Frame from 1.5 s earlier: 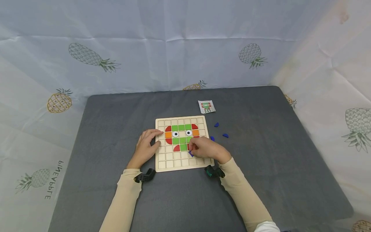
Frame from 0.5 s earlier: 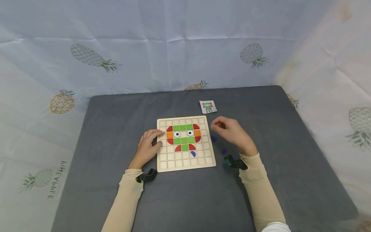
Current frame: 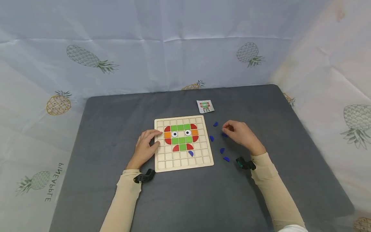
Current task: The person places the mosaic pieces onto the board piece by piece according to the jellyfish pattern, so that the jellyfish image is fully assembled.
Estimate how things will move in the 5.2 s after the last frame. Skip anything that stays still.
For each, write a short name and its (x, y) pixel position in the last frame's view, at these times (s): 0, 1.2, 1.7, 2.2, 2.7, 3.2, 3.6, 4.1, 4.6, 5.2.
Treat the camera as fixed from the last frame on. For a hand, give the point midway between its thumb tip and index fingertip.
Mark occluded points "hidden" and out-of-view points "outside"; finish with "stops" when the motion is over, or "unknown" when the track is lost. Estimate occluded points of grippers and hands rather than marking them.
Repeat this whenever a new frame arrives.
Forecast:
blue semicircle mosaic piece: (224, 135) (220, 136) (210, 136) (198, 149) (192, 159) stops
right hand: (224, 130) (221, 138) (211, 139) (200, 152) (193, 160) (193, 161) (198, 153) (214, 140) (213, 137) (212, 141)

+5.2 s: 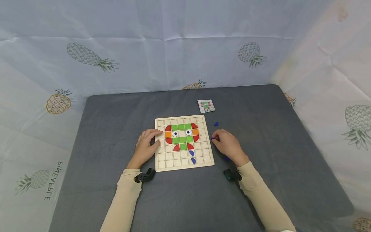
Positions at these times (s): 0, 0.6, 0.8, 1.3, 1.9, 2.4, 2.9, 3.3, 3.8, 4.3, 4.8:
blue semicircle mosaic piece: (213, 139) (205, 135) (200, 136) (192, 141) (184, 148) (183, 153) stops
right hand: (213, 141) (205, 137) (201, 138) (192, 142) (184, 150) (183, 154) (184, 155) (186, 157) (188, 151) (196, 138) (206, 127)

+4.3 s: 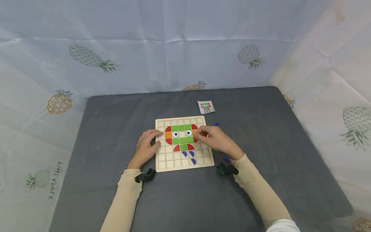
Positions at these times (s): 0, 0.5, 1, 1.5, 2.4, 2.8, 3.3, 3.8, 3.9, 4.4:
blue semicircle mosaic piece: (217, 124) (217, 124) (217, 124) (215, 125) (218, 128) (218, 125) (211, 124) (201, 133) (199, 136) (186, 155)
right hand: (196, 138) (206, 127) (213, 120) (215, 124) (218, 129) (218, 126) (211, 124) (201, 134) (199, 138) (188, 157)

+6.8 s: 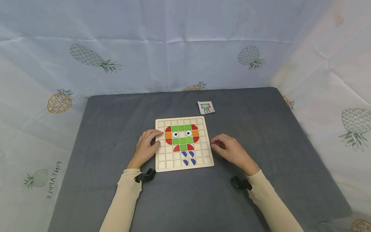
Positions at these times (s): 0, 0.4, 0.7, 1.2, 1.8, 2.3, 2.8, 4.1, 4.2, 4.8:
blue semicircle mosaic piece: (222, 151) (222, 151) (222, 151) (222, 151) (221, 150) (200, 143) (185, 148) (177, 156) stops
right hand: (212, 146) (224, 144) (224, 147) (223, 153) (223, 154) (202, 146) (186, 151) (177, 153) (180, 149) (218, 153)

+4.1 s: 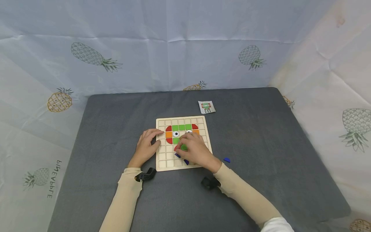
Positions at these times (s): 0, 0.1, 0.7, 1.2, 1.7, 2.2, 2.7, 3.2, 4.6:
blue semicircle mosaic piece: (227, 160) (227, 160) (227, 160) (226, 158) (226, 158) (226, 157) (226, 158) (223, 158) (205, 138)
right hand: (177, 152) (180, 148) (218, 153) (224, 161) (226, 162) (226, 161) (226, 162) (223, 162) (205, 138)

